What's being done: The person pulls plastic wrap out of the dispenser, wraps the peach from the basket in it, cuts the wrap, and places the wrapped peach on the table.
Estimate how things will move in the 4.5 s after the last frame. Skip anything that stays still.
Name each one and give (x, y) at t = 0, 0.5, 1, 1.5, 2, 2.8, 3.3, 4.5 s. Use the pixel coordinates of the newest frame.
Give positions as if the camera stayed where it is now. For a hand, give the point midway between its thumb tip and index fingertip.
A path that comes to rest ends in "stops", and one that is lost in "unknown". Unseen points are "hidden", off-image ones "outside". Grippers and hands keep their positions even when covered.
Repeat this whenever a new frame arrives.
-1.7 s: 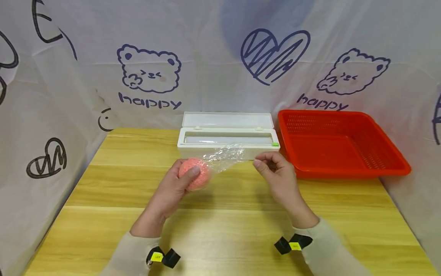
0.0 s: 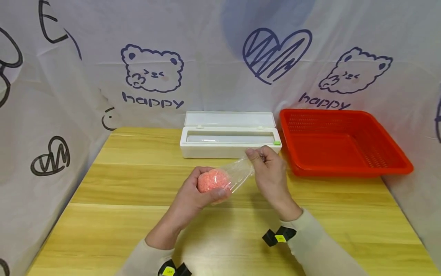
pink peach: (214, 184) (225, 189) (229, 190) (233, 191) (234, 185) (224, 186) (224, 183) (223, 181)
clear plastic wrap sheet: (236, 174) (237, 182) (232, 187) (233, 189) (234, 183) (224, 185) (224, 183) (223, 179)
left hand: (220, 178) (230, 182) (230, 184) (228, 184) (226, 170) (223, 169) (219, 166) (218, 161)
right hand: (245, 155) (241, 161) (230, 166) (226, 165) (229, 162) (221, 163) (220, 160) unknown

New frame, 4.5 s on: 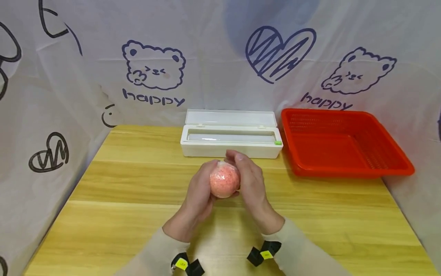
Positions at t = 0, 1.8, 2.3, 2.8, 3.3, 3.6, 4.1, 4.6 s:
pink peach: (225, 180) (233, 174) (228, 177) (227, 180) (227, 177) (236, 171) stops
clear plastic wrap sheet: (225, 179) (233, 174) (228, 176) (227, 180) (227, 176) (236, 171) stops
left hand: (220, 161) (222, 152) (222, 160) (223, 161) (220, 156) (226, 161) (229, 165) (234, 168)

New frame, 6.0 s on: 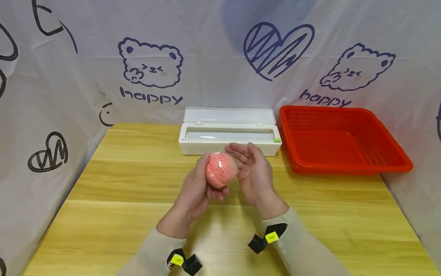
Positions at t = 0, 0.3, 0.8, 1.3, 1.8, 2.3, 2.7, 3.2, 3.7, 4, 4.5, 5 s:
pink peach: (221, 170) (225, 170) (226, 174) (225, 177) (226, 173) (225, 176) (226, 180) (223, 183) (226, 182) (224, 182) (222, 183) (223, 175)
clear plastic wrap sheet: (222, 169) (225, 169) (226, 173) (225, 176) (226, 172) (225, 175) (226, 178) (223, 182) (226, 181) (224, 180) (222, 182) (223, 175)
left hand: (217, 158) (223, 159) (224, 158) (221, 159) (218, 159) (218, 163) (220, 164) (218, 164) (219, 164) (217, 163) (221, 164) (223, 166)
right hand: (234, 145) (229, 151) (223, 156) (223, 155) (223, 157) (229, 152) (224, 161) (218, 162) (223, 159) (220, 160) (219, 167) (225, 157)

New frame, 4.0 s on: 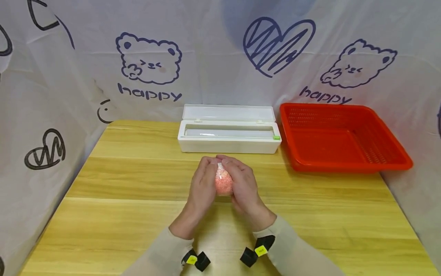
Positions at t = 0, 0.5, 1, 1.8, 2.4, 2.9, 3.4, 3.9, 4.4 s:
pink peach: (223, 179) (221, 181) (223, 173) (224, 169) (228, 169) (230, 170) (231, 170) (232, 171) (221, 168)
clear plastic wrap sheet: (223, 178) (221, 180) (223, 172) (224, 168) (228, 169) (230, 170) (231, 169) (232, 170) (221, 167)
left hand: (217, 161) (221, 161) (222, 164) (222, 164) (225, 166) (229, 167) (228, 167) (229, 169) (219, 165)
right hand: (219, 158) (218, 164) (225, 155) (227, 167) (233, 153) (233, 150) (233, 152) (233, 151) (256, 154)

